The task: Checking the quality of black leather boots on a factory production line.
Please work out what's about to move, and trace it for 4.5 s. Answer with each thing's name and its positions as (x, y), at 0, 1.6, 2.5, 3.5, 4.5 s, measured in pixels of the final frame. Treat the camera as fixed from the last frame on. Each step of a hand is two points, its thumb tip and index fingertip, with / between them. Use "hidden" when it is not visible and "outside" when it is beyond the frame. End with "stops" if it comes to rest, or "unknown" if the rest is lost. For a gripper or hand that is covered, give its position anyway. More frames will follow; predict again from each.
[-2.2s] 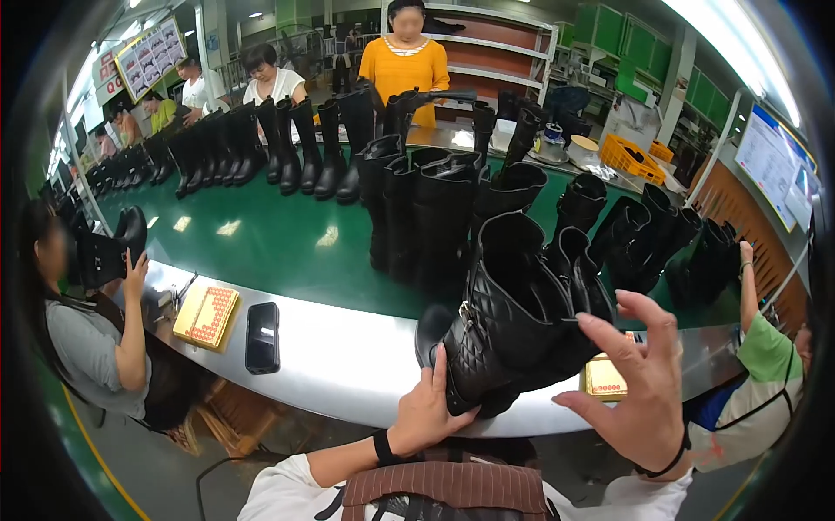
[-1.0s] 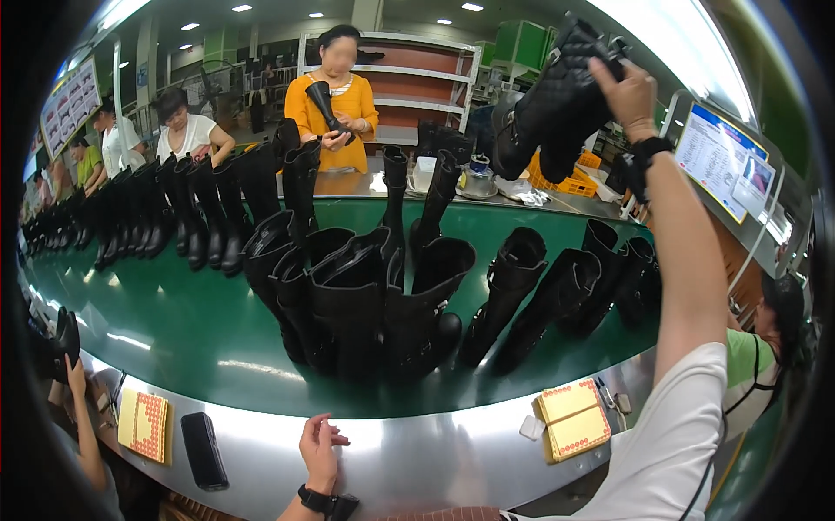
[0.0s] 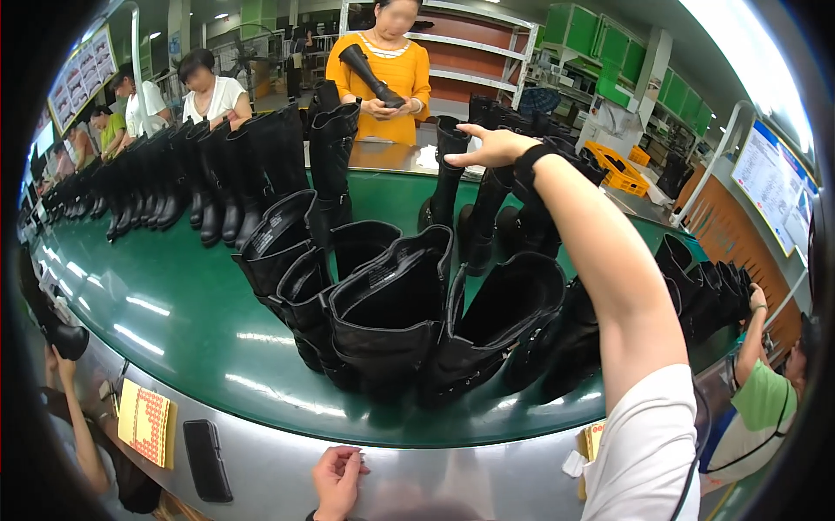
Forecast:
pair of black quilted boots: (463, 198) outside (482, 480) (486, 515) (492, 510)
left hand: (355, 455)/(357, 452) outside/(452, 487) outside/(418, 517) outside outside
right hand: (453, 160)/(471, 127) outside outside/(513, 517) outside outside/(547, 508)

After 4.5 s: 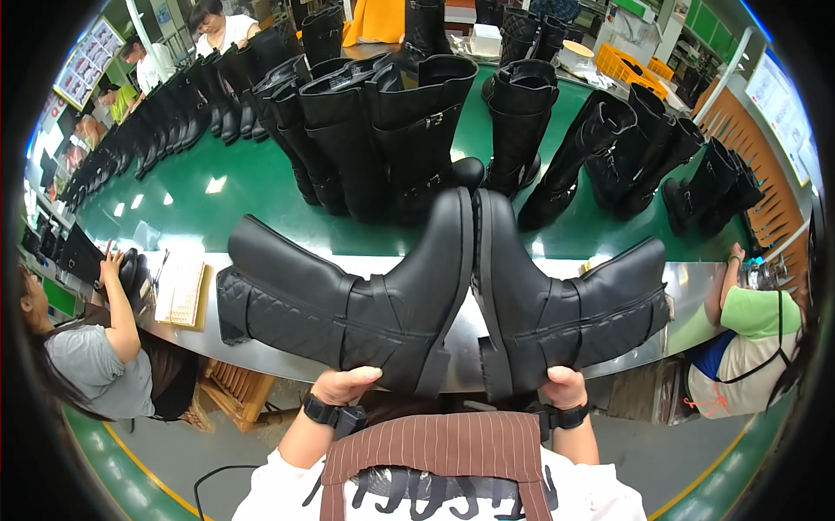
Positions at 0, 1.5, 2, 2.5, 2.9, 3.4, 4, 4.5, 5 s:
pair of black quilted boots: (470, 306) (438, 301) (439, 295) (431, 310) (434, 313) (432, 309) (418, 305) hidden hidden
small round red sticker: hidden hidden hidden hidden hidden (457, 299) (437, 298) stops
left hand: (374, 375)/(383, 332) (367, 336)/(389, 325) (363, 337)/(383, 324) (369, 339)/(390, 327) (378, 340)/(395, 330) (383, 340)/(398, 329) (354, 336)/(377, 324) unknown
right hand: (552, 371)/(538, 340) (580, 345)/(570, 351) (636, 335)/(639, 332) (636, 338)/(639, 333) (656, 314)/(660, 316) (463, 297)/(469, 289) (647, 311)/(648, 314) (636, 329)/(637, 331) (633, 332)/(634, 333)

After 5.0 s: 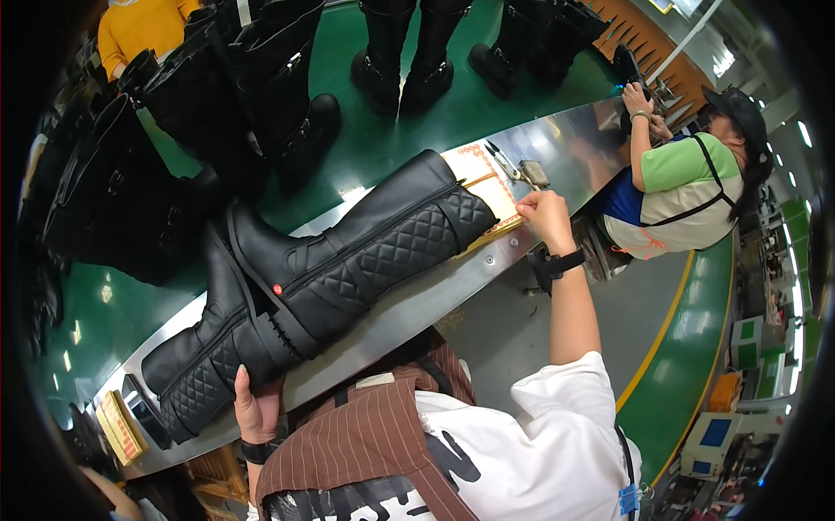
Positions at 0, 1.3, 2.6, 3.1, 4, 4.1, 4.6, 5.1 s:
pair of black quilted boots: hidden (285, 303) (287, 297) (210, 263) (252, 260) (237, 259) hidden hidden
small round red sticker: (518, 208) hidden (252, 299) hidden hidden hidden hidden hidden
right hand: (518, 208)/(519, 208) (310, 295)/(293, 292) (409, 280)/(394, 302) (293, 327)/(308, 312) (277, 461)/(248, 335) (195, 422)/(225, 331) unknown

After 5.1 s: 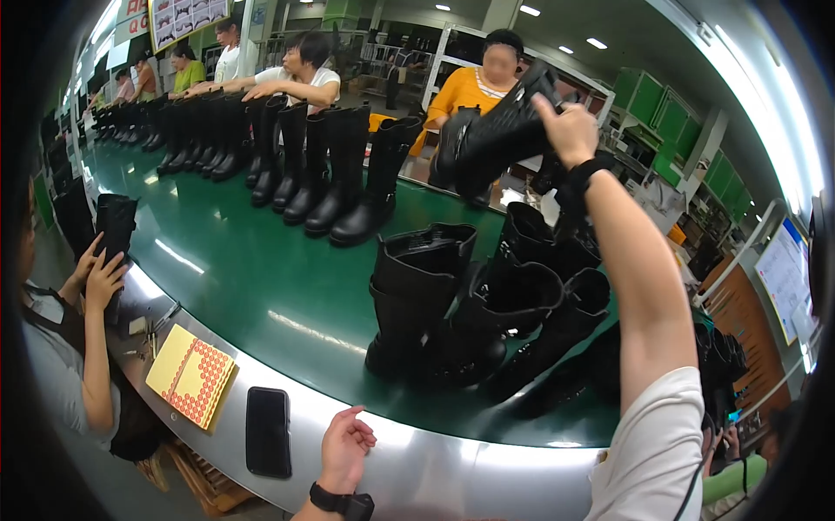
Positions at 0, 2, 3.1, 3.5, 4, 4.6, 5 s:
pair of black quilted boots: (642, 269) (642, 269) (615, 248) (727, 219) (723, 411) (560, 449) (544, 441)
pair of black quilted boots: (496, 137) (495, 189) stops
left hand: (349, 415)/(360, 410) (358, 410)/(362, 407) (367, 422)/(369, 420) (373, 417)/(375, 414) (501, 484)/(500, 448) outside/(517, 479) (504, 516)/(511, 486)
right hand: (535, 100)/(559, 119) (792, 220)/(769, 175) (638, 207)/(643, 217) (803, 179)/(795, 176) unknown

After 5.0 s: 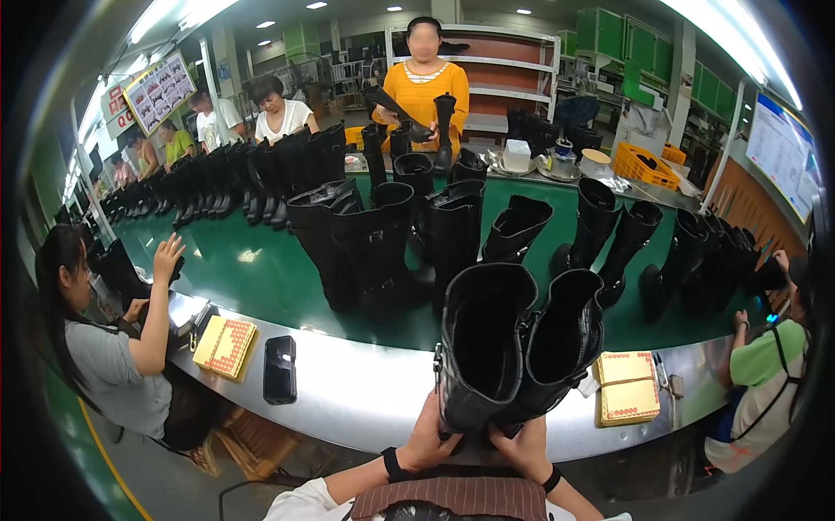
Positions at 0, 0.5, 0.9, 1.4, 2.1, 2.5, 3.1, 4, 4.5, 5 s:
pair of black quilted boots: (515, 358) (515, 358) (505, 363) (501, 382) (503, 382) (508, 381) (511, 380) (476, 368) (486, 376) (484, 381)
left hand: (463, 427)/(455, 388) (459, 411)/(439, 382) (461, 430)/(451, 409) (442, 439)/(451, 435) (443, 433)/(449, 427) (442, 425)/(456, 423) (448, 449)/(449, 435) (442, 418)/(431, 393) (435, 412)/(440, 384) (432, 415)/(440, 393)
right hand: (494, 429)/(516, 396) (520, 434)/(529, 409) (508, 448)/(520, 417) unknown

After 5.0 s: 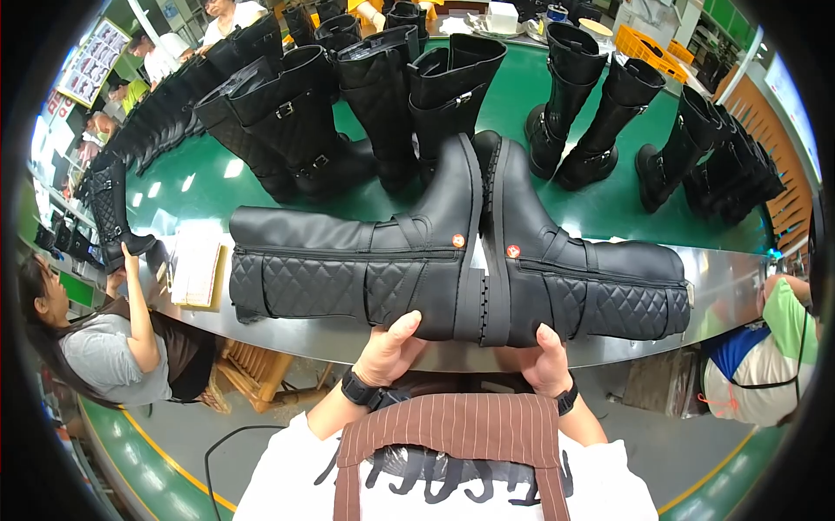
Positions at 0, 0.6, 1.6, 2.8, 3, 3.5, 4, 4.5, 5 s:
pair of black quilted boots: (476, 267) (477, 260) (519, 240) outside outside (453, 20) outside stops
pair of black quilted boots: (368, 33) (368, 33) (368, 33) (368, 33) (368, 33) (368, 33) (368, 33) (380, 37) outside
left hand: (413, 318)/(423, 287) (433, 321)/(428, 288) (492, 339)/(446, 257) (381, 245)/(389, 237) (332, 236)/(341, 233) (331, 241)/(340, 239) (337, 241)/(347, 238) (346, 243)/(356, 240) (348, 235)/(358, 235)
right hand: (535, 333)/(520, 302) (518, 330)/(535, 296) (560, 366)/(590, 224) unknown

